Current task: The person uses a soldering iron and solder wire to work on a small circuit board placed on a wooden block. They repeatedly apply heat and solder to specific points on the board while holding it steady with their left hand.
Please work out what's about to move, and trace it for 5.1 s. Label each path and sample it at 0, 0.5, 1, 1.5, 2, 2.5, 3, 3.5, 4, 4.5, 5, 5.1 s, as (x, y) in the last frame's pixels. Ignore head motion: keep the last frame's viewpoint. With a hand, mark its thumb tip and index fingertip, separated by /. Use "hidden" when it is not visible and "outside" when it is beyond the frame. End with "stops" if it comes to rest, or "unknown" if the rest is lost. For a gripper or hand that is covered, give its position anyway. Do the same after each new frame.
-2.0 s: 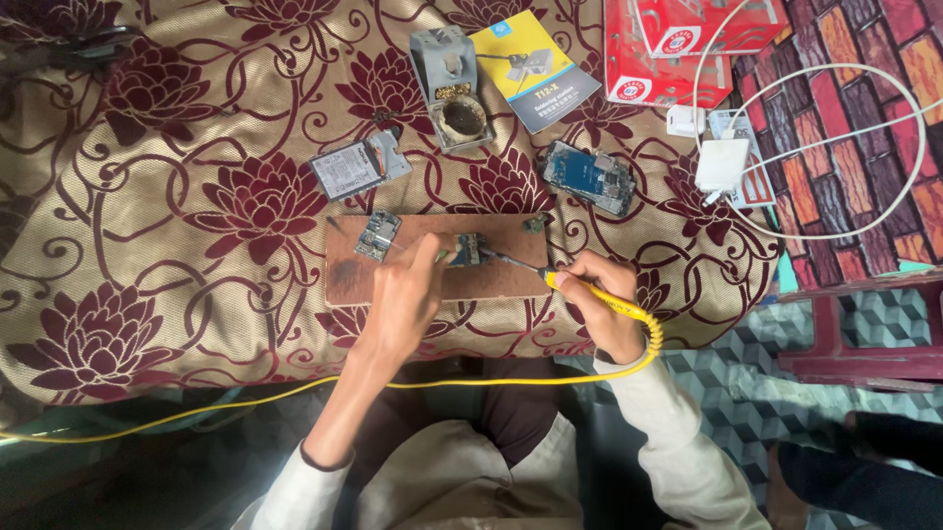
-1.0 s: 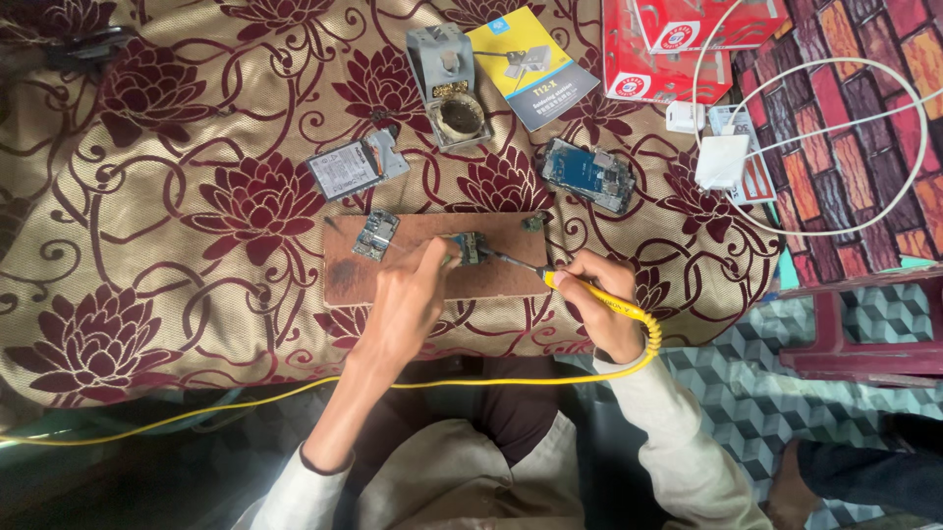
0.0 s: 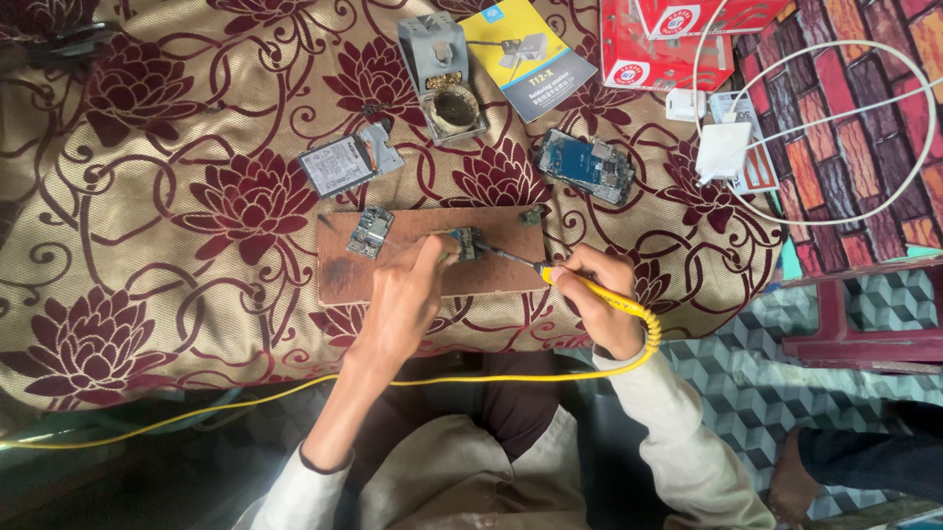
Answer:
yellow soldering iron: (561, 278) (561, 280) (562, 279) (567, 278) (566, 279) (571, 266) (561, 272) (564, 273) (564, 277) (559, 281) (585, 268) (576, 273)
left hand: (432, 266)/(445, 251) (433, 269)/(447, 254) (446, 285)/(470, 248) (435, 257)/(438, 244) (433, 253)/(428, 238) (440, 247)/(404, 238) (438, 240)/(410, 234) (436, 240)/(414, 233) stops
right hand: (556, 273)/(568, 286) (556, 273)/(568, 285) (557, 273)/(565, 283) (559, 275)/(568, 284) (560, 275)/(568, 284) (555, 268)/(559, 263) (553, 265)/(553, 264) (558, 266)/(563, 279) (556, 269)/(567, 284) (549, 270)/(562, 286) (582, 260)/(585, 276) (571, 264)/(579, 280)

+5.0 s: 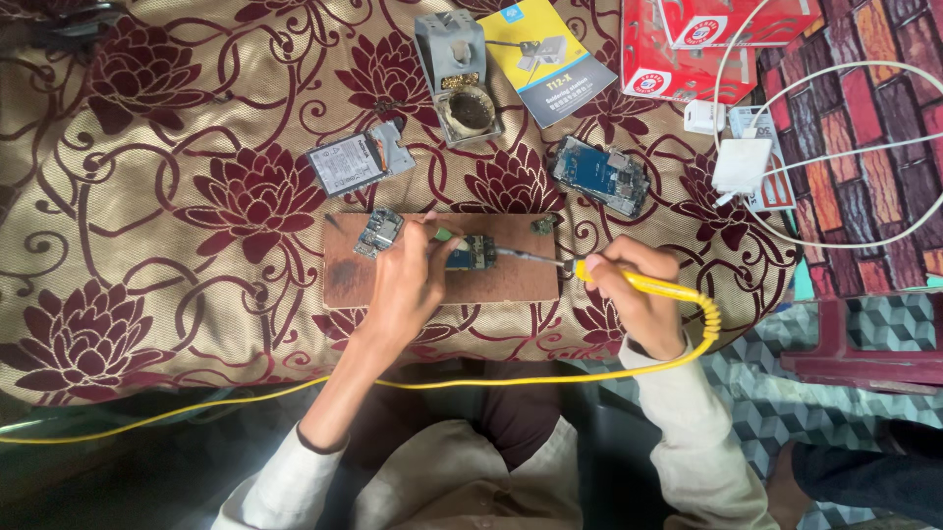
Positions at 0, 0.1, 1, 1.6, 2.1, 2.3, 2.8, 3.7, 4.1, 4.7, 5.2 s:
yellow soldering iron: (597, 272) (587, 277) (571, 291) (592, 270) (582, 281) (568, 297) (563, 325) (570, 315) (578, 297) (572, 289) (567, 295)
right hand: (594, 264)/(596, 281) (583, 268)/(590, 285) (560, 280)/(578, 297) (589, 258)/(588, 276) (573, 274)/(586, 289) (563, 288)/(576, 301) (560, 317)/(567, 318) (566, 305)/(576, 319) (577, 287)/(587, 299) (570, 280)/(577, 291) (564, 285)/(572, 297)

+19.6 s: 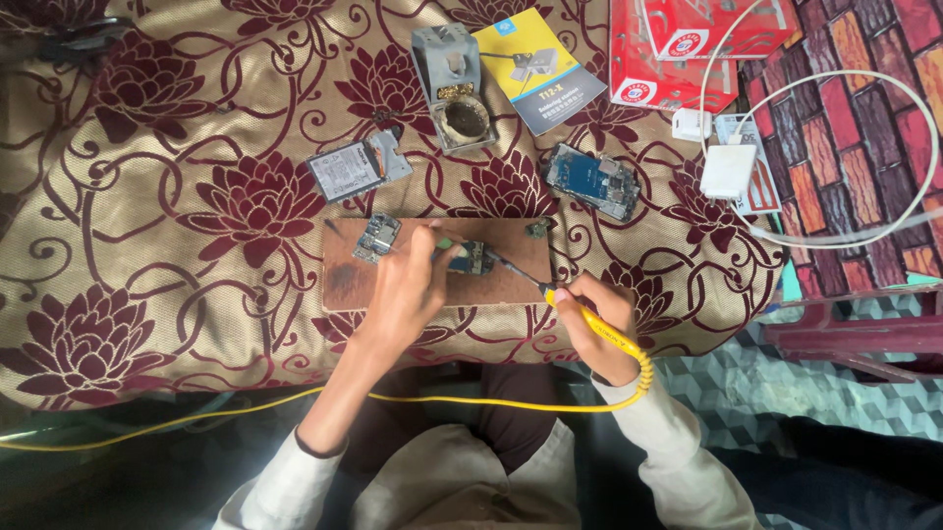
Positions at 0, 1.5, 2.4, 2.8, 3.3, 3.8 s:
left hand: (449, 249)/(436, 235) (452, 250)/(438, 240) (450, 249)/(436, 242) (455, 257)/(446, 246) stops

